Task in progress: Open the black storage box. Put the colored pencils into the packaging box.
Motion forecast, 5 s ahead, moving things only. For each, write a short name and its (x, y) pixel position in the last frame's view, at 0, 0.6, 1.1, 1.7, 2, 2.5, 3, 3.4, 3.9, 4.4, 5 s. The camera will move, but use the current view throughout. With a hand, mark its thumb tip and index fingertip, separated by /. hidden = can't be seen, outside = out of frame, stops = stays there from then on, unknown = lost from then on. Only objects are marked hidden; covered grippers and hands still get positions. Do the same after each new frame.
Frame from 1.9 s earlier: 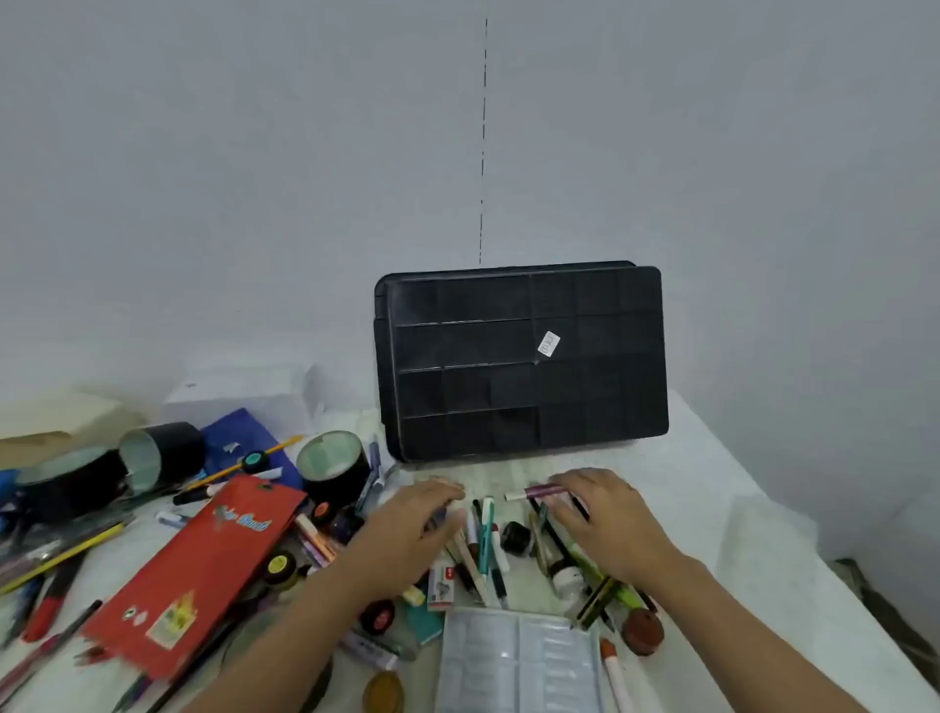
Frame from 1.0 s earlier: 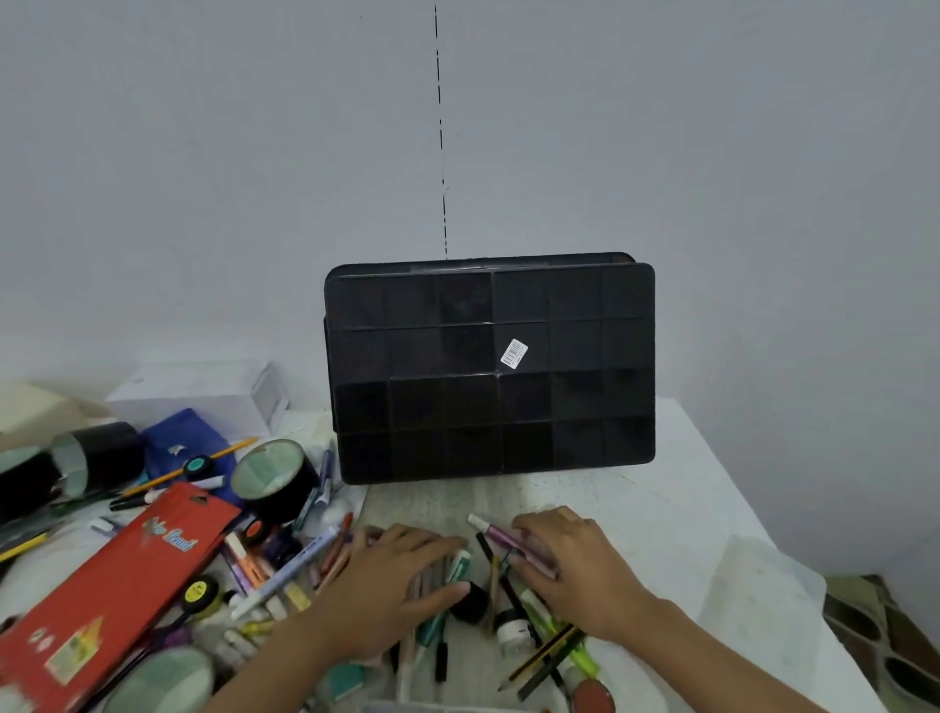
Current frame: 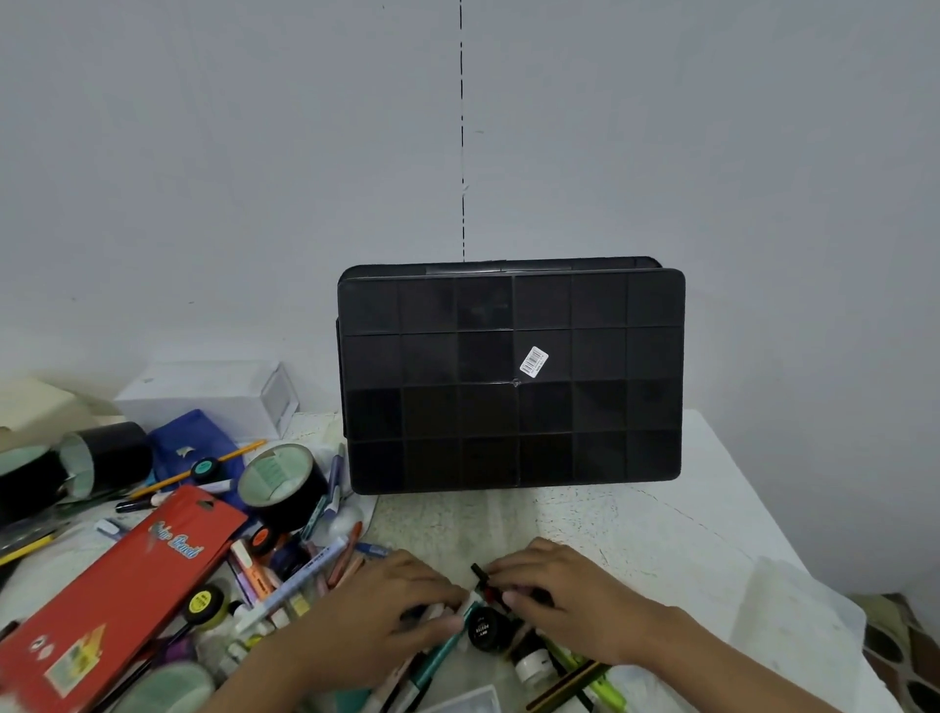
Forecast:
black storage box: (513, 376) (513, 376) (515, 388) (519, 405) (523, 416) (542, 432) (532, 441) (533, 437) (555, 433) stops
red colored pencil box: (117, 603) (117, 603) (117, 603) (117, 603) (117, 603) (117, 603) (117, 603) (117, 603) (117, 603) (132, 595) (111, 523)
left hand: (468, 610)/(481, 593) (452, 400)/(460, 396) (476, 343)/(449, 287) (486, 310)/(461, 272) (504, 354)/(468, 296) (512, 470)/(477, 424) (518, 532)/(486, 524) (527, 539)/(493, 518) (285, 593)/(289, 618) (150, 587)/(147, 549) (103, 538)/(120, 527)
right hand: (498, 593)/(476, 578) (528, 396)/(520, 377) (521, 366)/(548, 282) (536, 332)/(546, 242) (549, 383)/(568, 297) (579, 510)/(595, 422) (599, 528)/(584, 517) (586, 521)/(548, 471) (481, 528)/(485, 536) (228, 577)/(246, 573) (201, 544)/(201, 527)

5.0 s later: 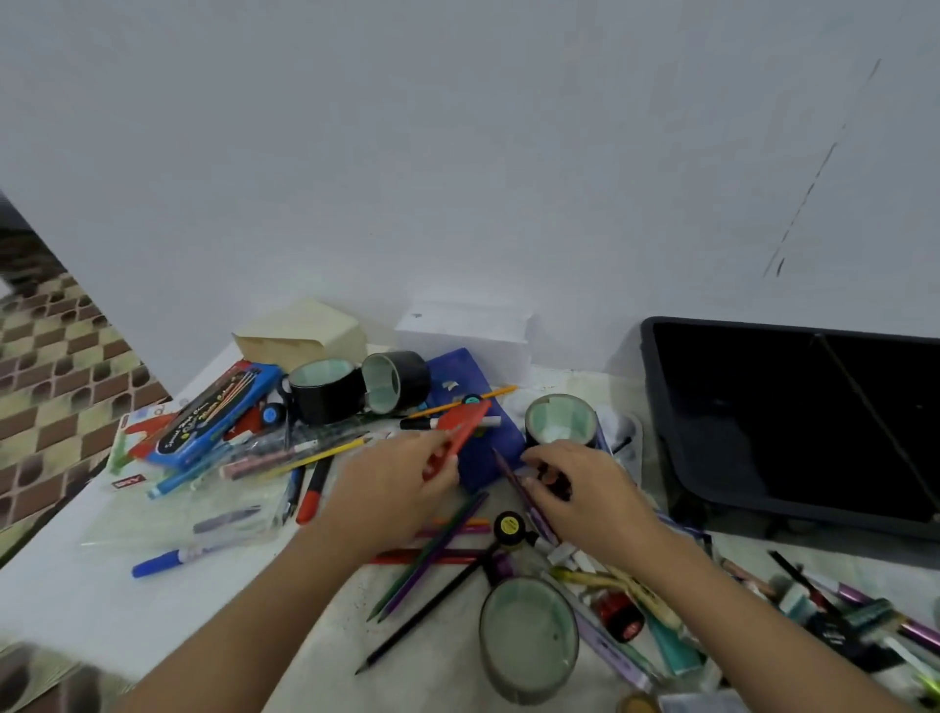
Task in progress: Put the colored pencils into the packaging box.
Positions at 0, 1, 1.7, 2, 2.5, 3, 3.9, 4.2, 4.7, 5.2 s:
red colored pencil box: (452, 441) (262, 465) (337, 545) (358, 575) (372, 583) (329, 579) (313, 584) (315, 586) (290, 578) (290, 578)
purple colored pencil: (430, 566) (430, 566) (430, 566) (430, 566) (430, 566) (430, 566) (430, 566) (444, 457) (382, 416) (356, 440)
green colored pencil: (423, 559) (423, 559) (423, 559) (423, 559) (423, 559) (423, 559) (423, 559) (440, 456) (395, 398) (375, 424)
left hand: (458, 453)/(453, 446) (225, 410)/(238, 410) (307, 489)/(322, 493) (309, 512)/(327, 505) (317, 537)/(320, 510) (305, 509)/(307, 498) (352, 546)/(379, 495) (357, 554)/(385, 500) (360, 390)/(373, 395) (368, 398)/(371, 402)
right hand: (525, 475)/(518, 459) (342, 576)/(348, 537) (427, 416)/(420, 415) (408, 504)/(413, 469) (421, 505)/(423, 470) (375, 499)/(383, 469) (451, 534)/(436, 519) (446, 472)/(446, 462) (384, 402)/(397, 390) (371, 426)/(376, 415)

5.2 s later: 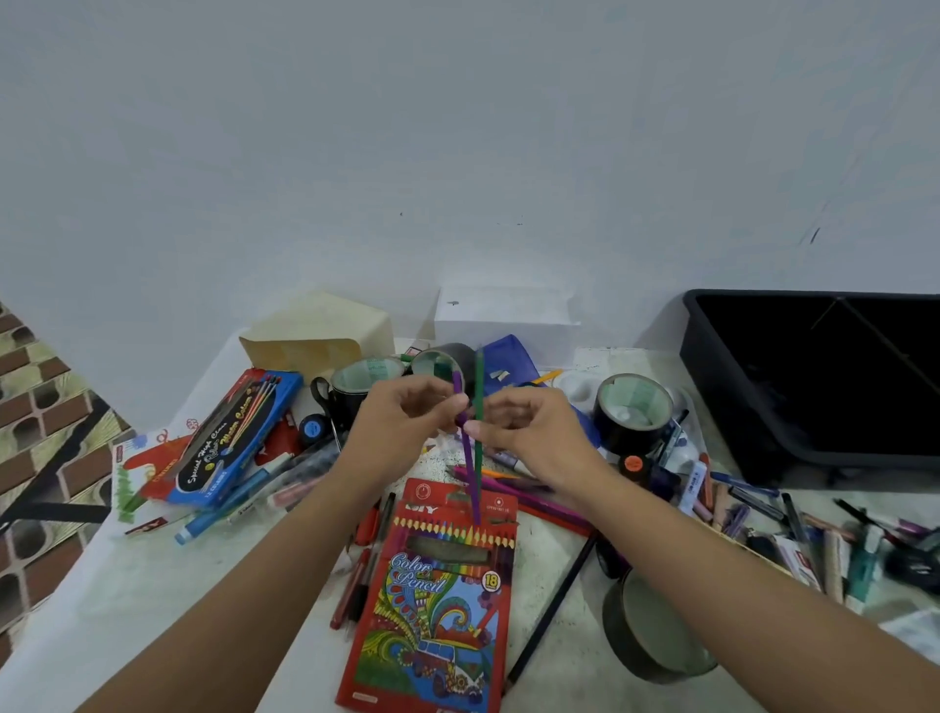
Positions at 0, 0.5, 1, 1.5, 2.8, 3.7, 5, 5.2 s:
purple colored pencil: (467, 447) (451, 438) (442, 451) (441, 491) hidden hidden hidden hidden
green colored pencil: (479, 426) (503, 449) (484, 466) hidden hidden hidden hidden hidden
maroon colored pencil: hidden hidden hidden hidden hidden (440, 411) (436, 482) hidden
red colored pencil: (540, 512) (540, 512) (540, 512) hidden (482, 484) (540, 420) (474, 487) hidden
left hand: (463, 399)/(464, 402) (442, 399)/(451, 402) (449, 415)/(446, 420) (452, 503)/(457, 470) (459, 474)/(467, 472) (416, 365)/(419, 371) (451, 453)/(452, 444) (452, 497)/(446, 490)
right hand: (467, 429)/(473, 416) (498, 443)/(510, 401) (473, 469)/(484, 399) (461, 505)/(468, 495) (493, 493)/(499, 485) (541, 394)/(546, 374) (455, 492)/(462, 446) (450, 510)/(460, 493)

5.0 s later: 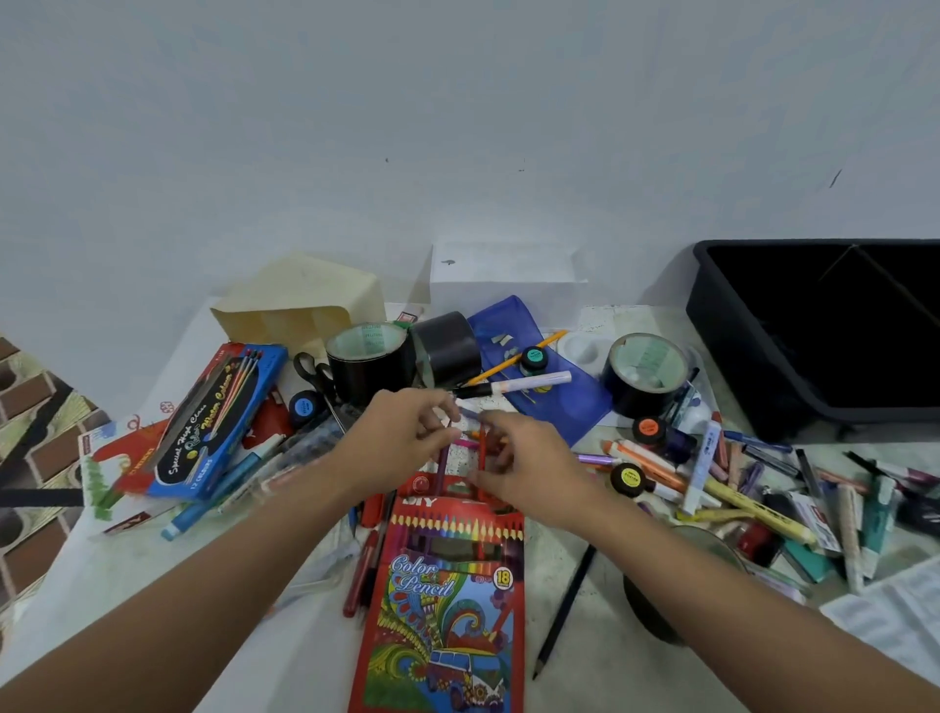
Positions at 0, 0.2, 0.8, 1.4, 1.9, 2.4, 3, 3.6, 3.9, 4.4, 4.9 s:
pink colored pencil: (585, 460) (585, 460) (585, 460) (562, 484) (569, 473) (458, 468) (446, 437) hidden hidden hidden hidden
dark navy colored pencil: (566, 607) (566, 607) (566, 607) (571, 612) (571, 414) (517, 429) (500, 429) (488, 456) hidden hidden hidden
yellow colored pencil: (396, 449) (396, 449) (396, 449) (396, 449) (396, 449) (396, 449) (396, 449) (396, 449) (396, 449) (418, 435) (412, 389)
orange colored pencil: (507, 446) (507, 446) (507, 446) (507, 446) (507, 446) (507, 446) (507, 446) (507, 446) (507, 446) (508, 412) (509, 374)
left hand: (458, 427)/(458, 417) (464, 474)/(455, 466) (463, 514)/(459, 478) (476, 442)/(474, 438) (455, 389)/(455, 389) (407, 369)/(428, 365) (433, 364)/(446, 359) (466, 478)/(471, 443) (461, 495)/(449, 497) (434, 437)/(430, 412) (402, 320)/(408, 319)
right hand: (465, 467)/(469, 418) (461, 488)/(469, 468) (476, 513)/(474, 462) (582, 589)/(571, 574) (561, 408)/(564, 407) (513, 409)/(532, 392) (486, 432)/(509, 375) (475, 493)/(475, 429) (466, 534)/(483, 500) (483, 425)/(484, 416) (516, 318)/(508, 326)

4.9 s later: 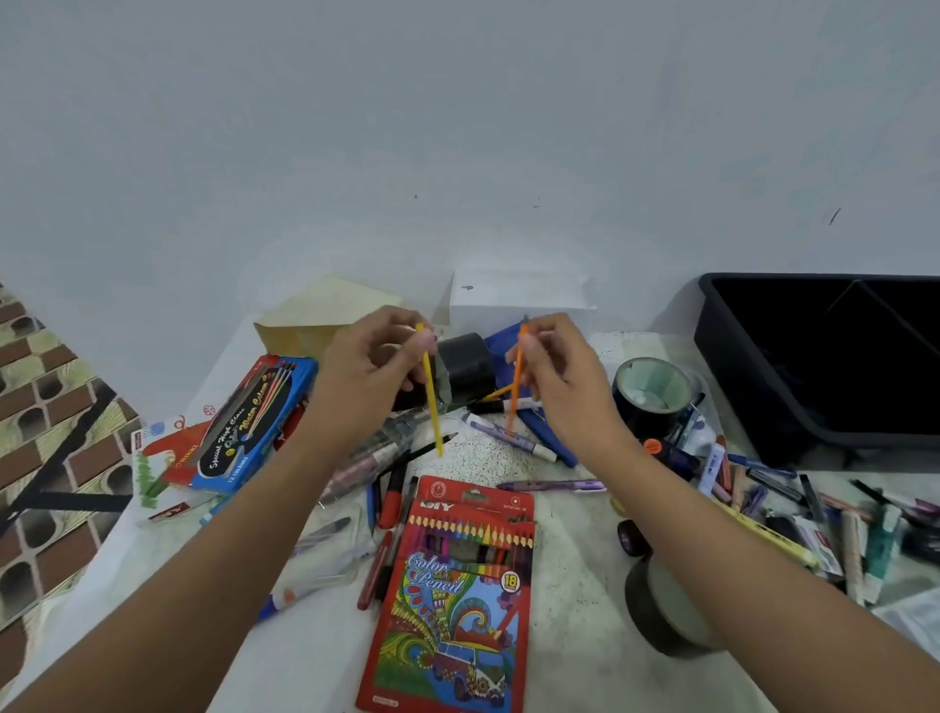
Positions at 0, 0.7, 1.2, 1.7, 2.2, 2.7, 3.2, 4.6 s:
yellow colored pencil: (430, 390) (452, 437) (464, 468) (460, 492) hidden hidden hidden hidden
orange colored pencil: (515, 382) (507, 453) (481, 486) (477, 502) hidden hidden hidden hidden
black colored pencil: (423, 450) (423, 450) (423, 450) (423, 450) (423, 450) (442, 432) (372, 478) (459, 460)
light orange colored pencil: (526, 379) (526, 379) (526, 379) (526, 379) (526, 379) (501, 391) (493, 403) (497, 448)
left hand: (424, 335)/(429, 334) (440, 391)/(447, 400) (478, 485)/(470, 462) (473, 511)/(473, 480) (468, 523)/(450, 509) (468, 434)/(458, 407) (464, 400)/(454, 403) (463, 404)/(466, 402)
right hand: (526, 337)/(518, 344) (524, 410)/(523, 409) (475, 497)/(481, 479) (465, 510)/(470, 485) (464, 527)/(472, 490) (521, 369)/(514, 377) (509, 385)/(501, 388) (495, 436)/(510, 399)

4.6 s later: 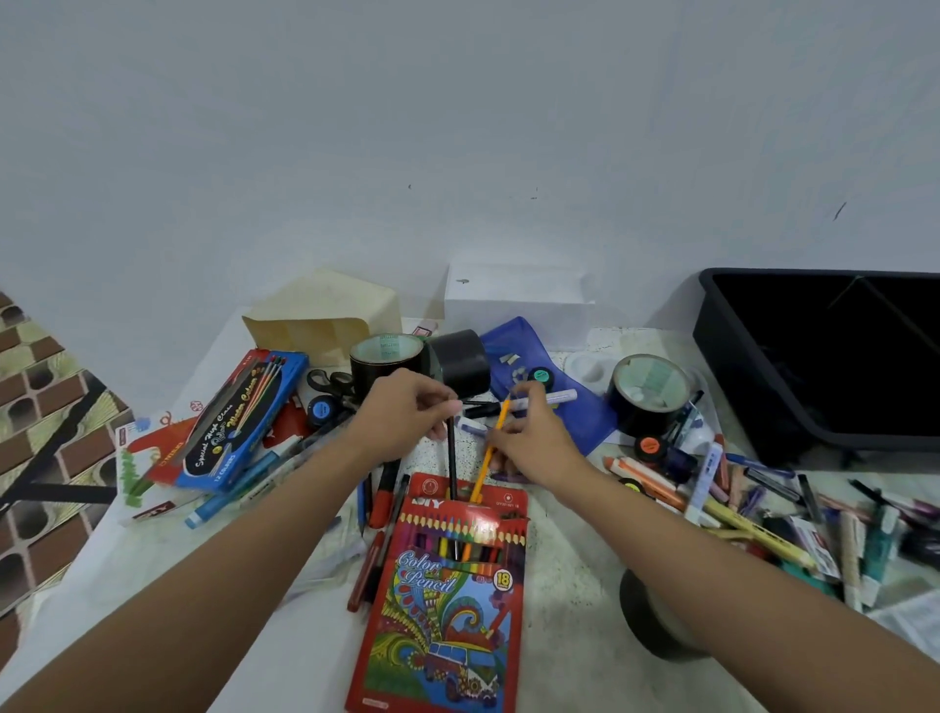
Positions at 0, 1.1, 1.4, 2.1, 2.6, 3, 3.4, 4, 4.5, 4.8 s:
red colored pencil box: (444, 595) (442, 600) (442, 607) (444, 616) (444, 596) stops
light orange colored pencil: (492, 445) (480, 489) (478, 499) hidden hidden hidden hidden hidden hidden hidden
dark green colored pencil: hidden hidden hidden hidden hidden (445, 415) (445, 415) (445, 415) (423, 421) (438, 426)
black tape roll: (389, 362) (389, 362) (389, 362) (389, 362) (395, 367) (362, 348) (334, 380) (317, 377) stops
black tape roll: (458, 365) (458, 365) (458, 365) (458, 365) (454, 367) (498, 368) (511, 369) (522, 381) (534, 384) (534, 384)
left hand: (457, 401)/(460, 399) (468, 508)/(471, 470) (464, 525)/(473, 492) (458, 490)/(462, 483) (408, 371)/(403, 357) (359, 352)/(357, 345) (353, 387)/(355, 358) (422, 422)/(428, 389) (392, 388)/(417, 375) (440, 400)/(434, 403)
right hand: (489, 434)/(505, 396) (467, 535)/(480, 487) (468, 536)/(476, 493) (470, 506)/(477, 495) (465, 401)/(453, 371) (506, 405)/(523, 397) (518, 394)/(525, 390) (533, 412)/(512, 392) (455, 430)/(447, 408) (455, 428)/(454, 411)

